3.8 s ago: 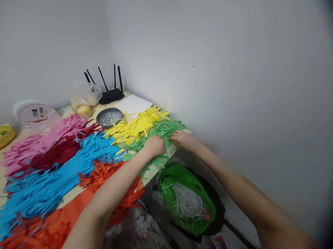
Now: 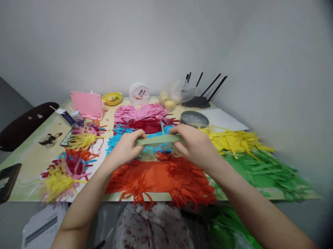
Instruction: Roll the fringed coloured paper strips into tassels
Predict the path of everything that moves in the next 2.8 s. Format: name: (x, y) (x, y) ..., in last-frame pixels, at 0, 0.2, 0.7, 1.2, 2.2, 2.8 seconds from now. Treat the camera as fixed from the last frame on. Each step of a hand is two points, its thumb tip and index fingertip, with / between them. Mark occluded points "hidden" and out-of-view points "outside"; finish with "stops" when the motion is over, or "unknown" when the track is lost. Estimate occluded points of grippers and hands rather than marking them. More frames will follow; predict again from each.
green fringed paper strip: (159, 140) (159, 140) (163, 143) (173, 150) (189, 147) (186, 145)
left hand: (143, 144)/(145, 145) (140, 144)/(145, 143) (138, 145)/(149, 136) (165, 154)/(168, 141) (184, 156)/(184, 131) (158, 145)/(168, 138)
right hand: (173, 139)/(167, 135) (176, 142)/(167, 137) (180, 146)/(171, 137) (182, 143)/(168, 142) (198, 145)/(182, 139) (203, 145)/(188, 139)

